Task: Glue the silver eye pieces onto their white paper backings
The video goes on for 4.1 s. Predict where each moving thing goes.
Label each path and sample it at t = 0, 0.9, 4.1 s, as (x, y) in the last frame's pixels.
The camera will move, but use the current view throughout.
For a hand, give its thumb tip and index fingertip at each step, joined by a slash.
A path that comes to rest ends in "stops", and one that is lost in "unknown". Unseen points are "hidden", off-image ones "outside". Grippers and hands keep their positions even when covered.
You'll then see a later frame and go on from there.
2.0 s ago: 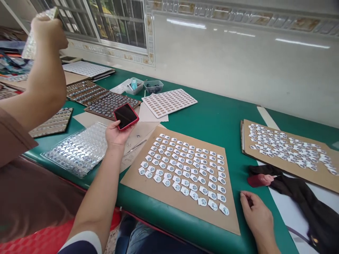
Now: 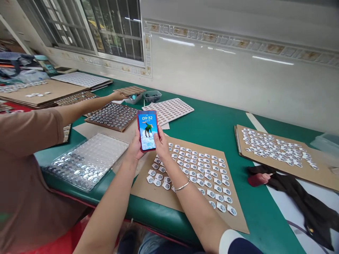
right hand: (156, 134)/(159, 125) (163, 130)/(160, 126) (148, 139)/(150, 128)

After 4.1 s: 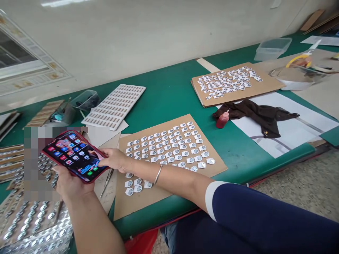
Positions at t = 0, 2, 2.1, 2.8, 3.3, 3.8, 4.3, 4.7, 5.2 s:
smartphone in a red case: (76, 155) (88, 155) (90, 156) (89, 155) (91, 153) stops
right hand: (96, 164)/(90, 152) (100, 157)/(99, 147) (102, 159)/(100, 146) (103, 158)/(101, 147) stops

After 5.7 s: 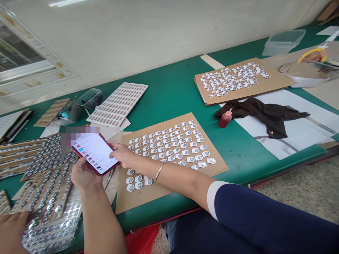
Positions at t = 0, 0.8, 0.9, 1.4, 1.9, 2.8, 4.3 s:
right hand: (109, 158)/(106, 143) (107, 155)/(105, 144) (108, 157)/(106, 144) (108, 149)/(107, 143) (110, 158)/(108, 143) (110, 155)/(108, 143) (109, 148)/(108, 143)

